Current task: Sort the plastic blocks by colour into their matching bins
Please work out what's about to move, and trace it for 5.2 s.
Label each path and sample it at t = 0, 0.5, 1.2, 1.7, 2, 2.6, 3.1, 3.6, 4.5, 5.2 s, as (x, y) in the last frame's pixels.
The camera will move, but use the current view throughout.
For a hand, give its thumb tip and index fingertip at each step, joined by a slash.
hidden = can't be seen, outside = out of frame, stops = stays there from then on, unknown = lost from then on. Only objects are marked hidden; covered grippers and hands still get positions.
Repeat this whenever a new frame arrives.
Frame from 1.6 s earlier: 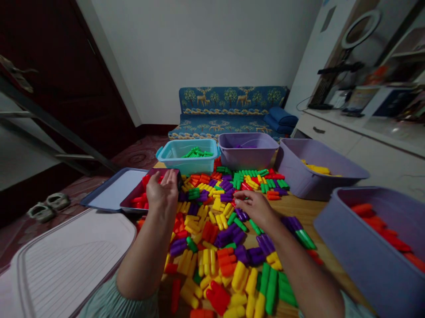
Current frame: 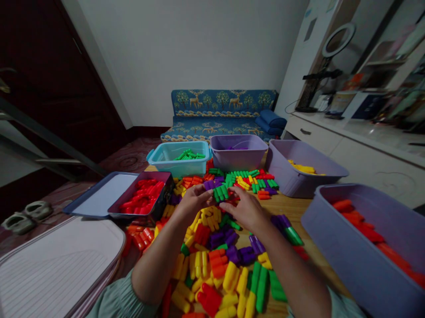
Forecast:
wide green plastic block: (221, 193) (228, 209) hidden hidden hidden hidden hidden hidden hidden hidden
handful of purple blocks: hidden hidden hidden hidden hidden (220, 223) (223, 205) (233, 209) (228, 215) (231, 210)
left hand: (218, 191)/(216, 191) (211, 186)/(208, 192) (211, 200)/(216, 193) (211, 209)/(219, 202) (207, 208)/(216, 205) (215, 229)/(217, 225) (225, 196)/(218, 203) (209, 216)/(209, 206) (213, 225)/(214, 219) (216, 222)/(215, 216)
right hand: (223, 204)/(227, 191) (227, 211)/(228, 209) (245, 204)/(240, 197) (237, 215)/(235, 206) (243, 216)/(239, 214) (237, 228)/(228, 219) (223, 211)/(223, 212) (234, 213)/(231, 210) (231, 223)/(225, 210) (235, 217)/(230, 209)

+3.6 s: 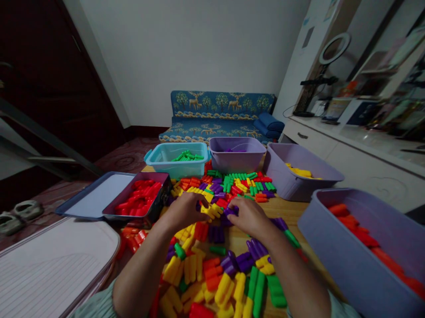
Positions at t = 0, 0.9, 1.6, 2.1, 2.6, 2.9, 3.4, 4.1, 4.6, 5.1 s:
handful of purple blocks: (230, 212) (225, 218) (229, 213) (238, 194) (243, 190) (236, 192) (226, 196) (221, 195) (218, 197) (233, 143)
small green plastic block: hidden hidden hidden (229, 209) (231, 199) (223, 200) (220, 198) hidden hidden hidden
left hand: (206, 219)/(207, 208) (211, 228)/(211, 221) (214, 225)/(213, 218) (229, 221)/(223, 204) (228, 202)/(221, 206) (225, 204)/(219, 205) (223, 204)/(217, 203) (211, 186)/(216, 185) (215, 195)/(218, 189) (230, 125)/(231, 128)
right hand: (232, 215)/(229, 212) (228, 225)/(223, 213) (232, 220)/(228, 212) (230, 194)/(235, 194) (233, 188)/(238, 188) (229, 192)/(232, 188) (231, 192)/(231, 191) (227, 195)/(228, 190) (224, 196)/(226, 189) (237, 127)/(237, 133)

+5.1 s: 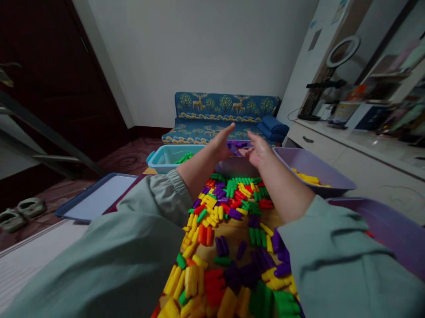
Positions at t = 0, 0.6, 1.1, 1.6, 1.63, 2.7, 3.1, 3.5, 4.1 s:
pile of mixed colour blocks: (216, 269) (216, 269) (208, 289) (210, 266) (210, 264) (213, 249) (217, 252) (220, 248) (219, 238)
left hand: (235, 128)/(236, 131) (212, 232)/(215, 213) outside/(187, 280) outside/(210, 271) outside/(213, 268) outside/(162, 288) (188, 308)/(192, 266) (198, 310)/(211, 272) (217, 301)/(240, 277)
right hand: (243, 131)/(242, 136) (234, 239)/(229, 222) outside/(196, 314) outside/(207, 277) (224, 313)/(209, 272) (280, 309)/(286, 264) (265, 297)/(264, 254) (246, 299)/(240, 255) (252, 272)/(239, 263)

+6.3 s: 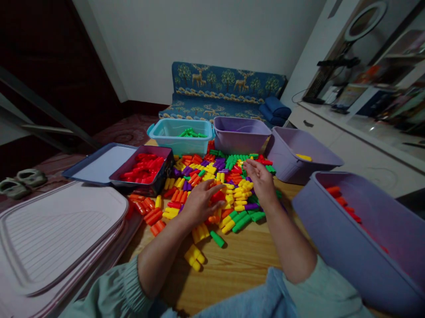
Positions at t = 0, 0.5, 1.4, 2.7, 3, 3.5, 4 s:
yellow plastic block: hidden (228, 189) (225, 175) hidden hidden hidden hidden
left hand: (223, 201)/(225, 186) (229, 193)/(233, 185) (228, 176)/(228, 175) (217, 183)/(222, 179) stops
right hand: (248, 166)/(245, 161) (254, 197)/(246, 178) (233, 176)/(230, 179) (248, 176)/(249, 175) (260, 176)/(259, 173) (251, 186)/(250, 174) (251, 179)/(251, 176)

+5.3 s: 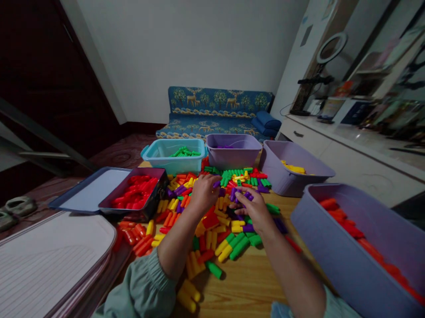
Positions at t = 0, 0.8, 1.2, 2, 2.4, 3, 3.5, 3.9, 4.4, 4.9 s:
handful of purple blocks: (242, 195) (237, 192) (236, 194) (235, 192) (235, 179) hidden hidden hidden hidden hidden
left hand: (217, 187)/(223, 180) (223, 185)/(226, 178) (230, 192)/(230, 185) (221, 176)/(228, 176) (222, 162)/(229, 162) (230, 142)/(229, 141) (225, 205)/(226, 193) (229, 213)/(232, 198) (218, 202)/(223, 192) (219, 203)/(222, 195)
right hand: (235, 192)/(236, 188) (245, 183)/(238, 186) (244, 183)/(233, 184) (248, 181)/(237, 181) (244, 169)/(240, 170) unknown

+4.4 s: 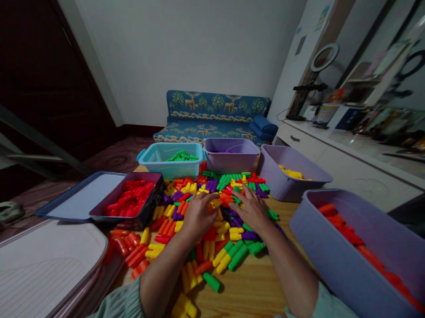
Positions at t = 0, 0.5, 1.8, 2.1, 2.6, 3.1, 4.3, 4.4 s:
green plastic block: hidden hidden hidden hidden (234, 206) (236, 195) (226, 200) (225, 200)
left hand: (216, 209)/(220, 198) (217, 210)/(220, 201) (217, 198)/(213, 192) (217, 201)/(214, 194) (217, 201)/(214, 195) (216, 196)/(214, 189) (216, 194)/(218, 190) (217, 198)/(219, 194)
right hand: (230, 204)/(232, 192) (240, 203)/(238, 193) (232, 204)/(232, 192) (231, 206)/(231, 197) (234, 210)/(233, 197) (234, 199)/(236, 198) (222, 203)/(223, 198) (221, 204)/(221, 199)

